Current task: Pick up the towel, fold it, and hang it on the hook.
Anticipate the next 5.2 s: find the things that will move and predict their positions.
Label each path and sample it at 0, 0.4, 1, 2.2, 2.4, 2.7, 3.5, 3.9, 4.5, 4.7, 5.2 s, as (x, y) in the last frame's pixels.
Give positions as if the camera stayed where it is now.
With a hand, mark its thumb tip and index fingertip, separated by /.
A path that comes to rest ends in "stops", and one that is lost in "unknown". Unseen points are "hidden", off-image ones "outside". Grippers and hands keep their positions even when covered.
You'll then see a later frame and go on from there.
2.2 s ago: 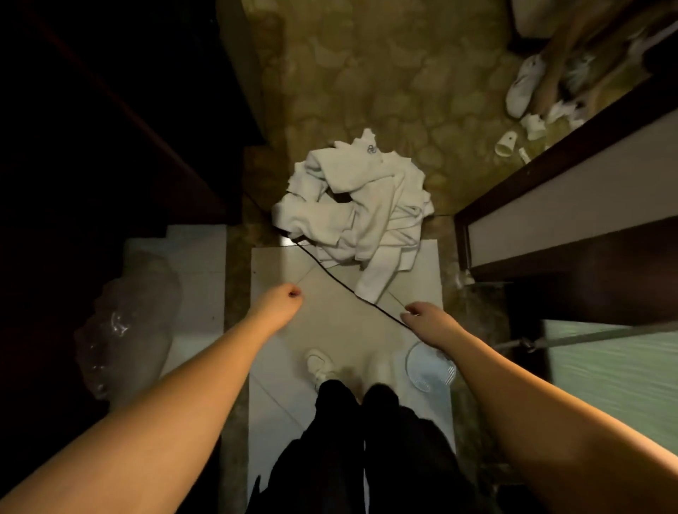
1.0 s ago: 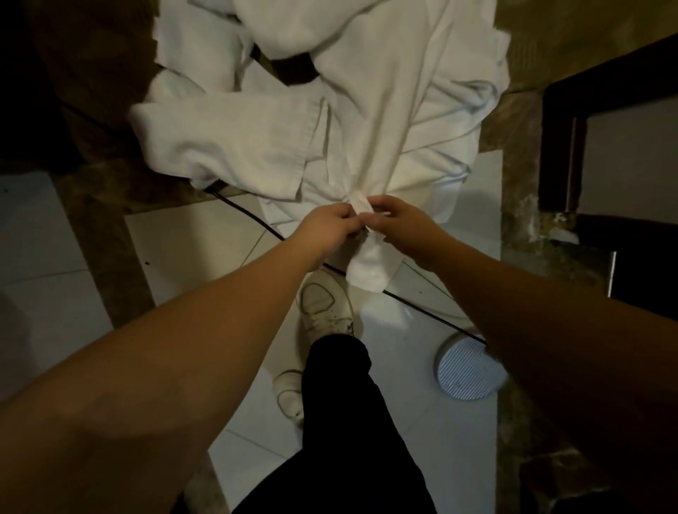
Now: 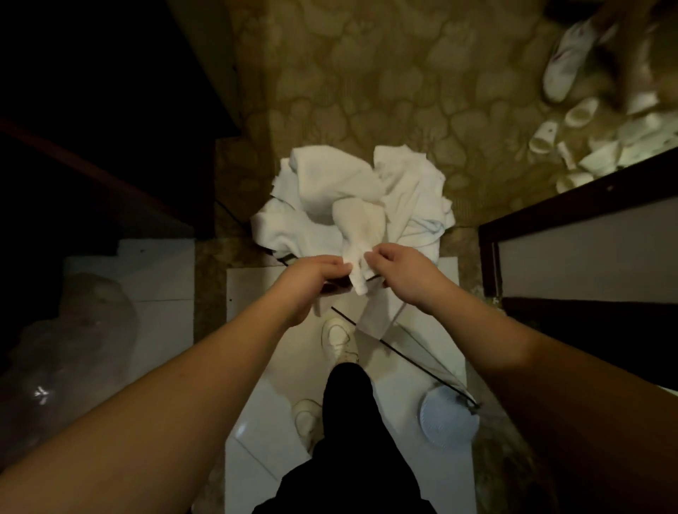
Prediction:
white towel with blue flower logo: (347, 203) (344, 242) outside hidden hidden hidden hidden hidden hidden hidden hidden
left hand: (348, 270)/(356, 273) (114, 257)/(128, 254) unknown
right hand: (367, 250)/(365, 264) (559, 164)/(533, 183) unknown

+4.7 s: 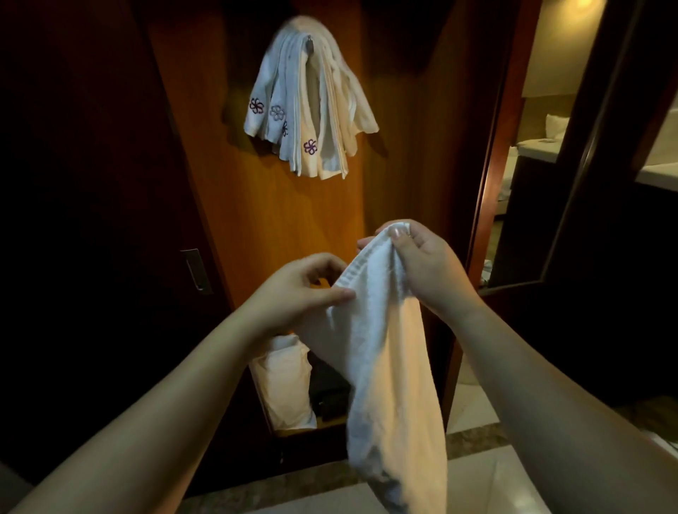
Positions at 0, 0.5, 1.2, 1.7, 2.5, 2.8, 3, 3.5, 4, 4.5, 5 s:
white towel with blue flower logo: (390, 366) (402, 332) (361, 336) (372, 326) (373, 328) (375, 351) (369, 352) (369, 377) (371, 370) (384, 354) (400, 328)
left hand: (359, 290)/(362, 271) (366, 310)/(361, 291) (322, 249)/(316, 241) (318, 217)/(329, 225) (323, 247)/(333, 254) (323, 264)/(332, 272) (325, 273)/(338, 275) (366, 302)/(370, 305) (349, 296)/(380, 297) (363, 278)/(346, 266) (383, 258)/(388, 261)
right hand: (391, 224)/(372, 234) (435, 202)/(413, 211) (432, 239)/(425, 240) (443, 210)/(434, 207) (421, 231)/(391, 239) (411, 254)/(397, 263) (411, 271)/(396, 286) (373, 299)/(353, 302) (357, 306)/(354, 300) (395, 253)/(378, 256) (418, 268)/(408, 286)

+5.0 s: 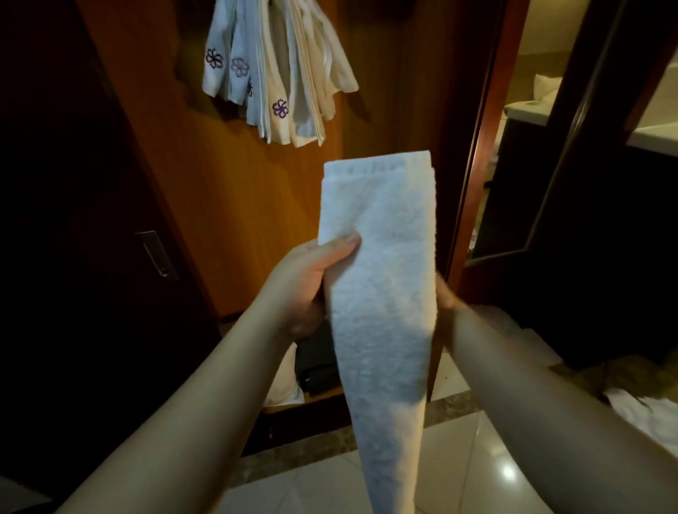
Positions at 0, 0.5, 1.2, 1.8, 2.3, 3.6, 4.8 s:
white towel with blue flower logo: (381, 323) (330, 313) (340, 313) (350, 315) (378, 228) (381, 191) (380, 201)
left hand: (359, 245)/(367, 245) (308, 207)/(310, 210) (301, 185)/(292, 188) (297, 200)/(300, 211) (319, 234)/(345, 256) (225, 263)/(221, 248) (241, 256)/(248, 240)
right hand: (402, 251)/(391, 276) (386, 280)/(338, 289) (369, 346)/(342, 326) (371, 292)/(333, 308) (408, 163)/(373, 176) (468, 112)/(457, 133) (469, 154)/(446, 163)

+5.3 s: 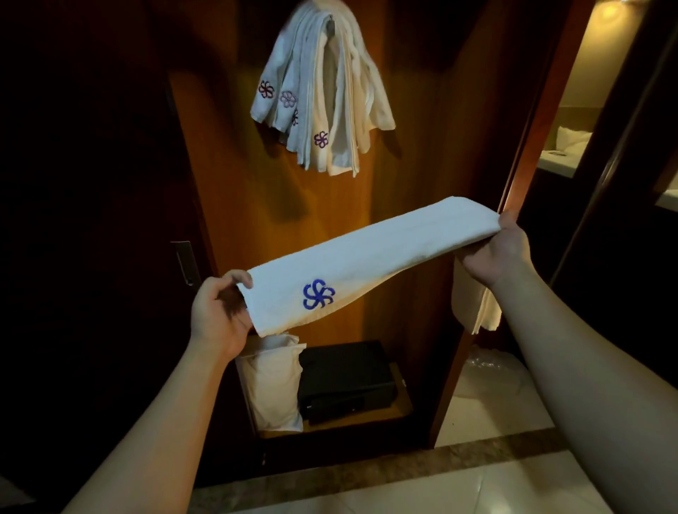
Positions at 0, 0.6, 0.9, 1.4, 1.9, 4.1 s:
white towel with blue flower logo: (413, 238) (384, 194) (343, 150) (276, 87) (306, 41) (315, 21)
left hand: (234, 274)/(249, 288) (307, 345)/(293, 321) (292, 249)/(312, 258) (238, 108)/(287, 113) (253, 41)/(276, 59) (299, 60)/(314, 68)
right hand: (498, 209)/(477, 218) (437, 165)/(411, 176) (370, 115)/(355, 135) (325, 39)/(322, 75) (362, 26)/(370, 58) (345, 61)/(330, 75)

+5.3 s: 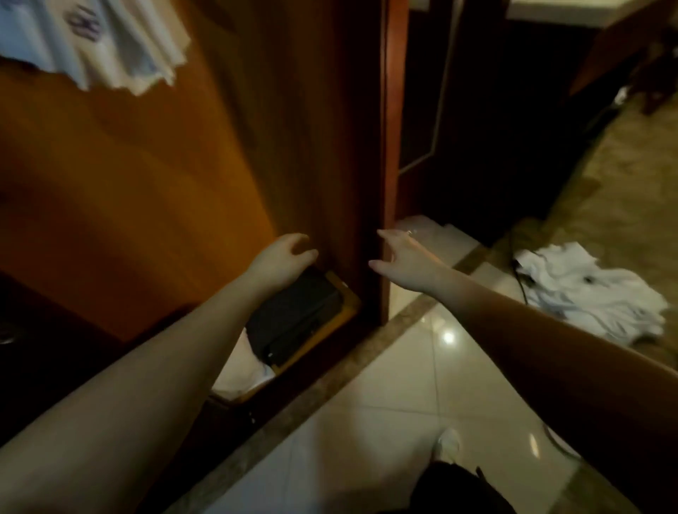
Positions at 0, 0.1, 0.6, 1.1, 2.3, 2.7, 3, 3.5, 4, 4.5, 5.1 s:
white towel with dark flower logo: hidden (577, 334) (577, 334) (577, 334) (577, 334) (581, 332) (595, 311) (629, 258) (677, 179) (667, 129) (586, 146)
left hand: (315, 248)/(305, 231) (349, 259)/(340, 247) (489, 277)/(475, 270) (545, 269)/(534, 266) (552, 322)/(551, 321) (565, 327)/(562, 329) (584, 305)/(586, 306) (631, 242)/(636, 244) outside outside/(676, 86) (586, 96)/(572, 98)
right hand: (368, 260)/(380, 228) (400, 278)/(409, 252) (541, 319)/(546, 308) (600, 309)/(602, 306) (570, 336)/(566, 344) (577, 330)/(567, 334) (592, 305)/(588, 312) (648, 245)/(645, 243) outside outside outside

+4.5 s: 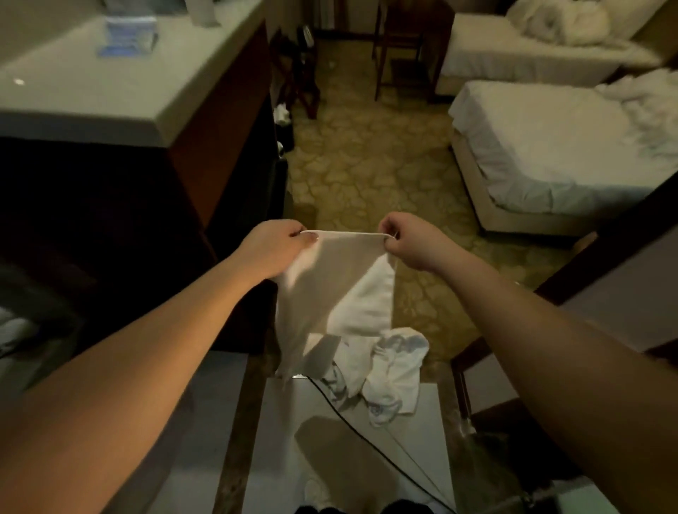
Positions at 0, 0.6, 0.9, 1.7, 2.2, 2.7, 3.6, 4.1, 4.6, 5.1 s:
white towel with dark flower logo: (335, 288) (239, 465) outside hidden hidden hidden hidden hidden hidden hidden
left hand: (316, 231)/(308, 251) (143, 477)/(115, 487) outside unknown
right hand: (383, 240)/(378, 237) (358, 336)/(350, 323) (306, 486)/(325, 492) unknown

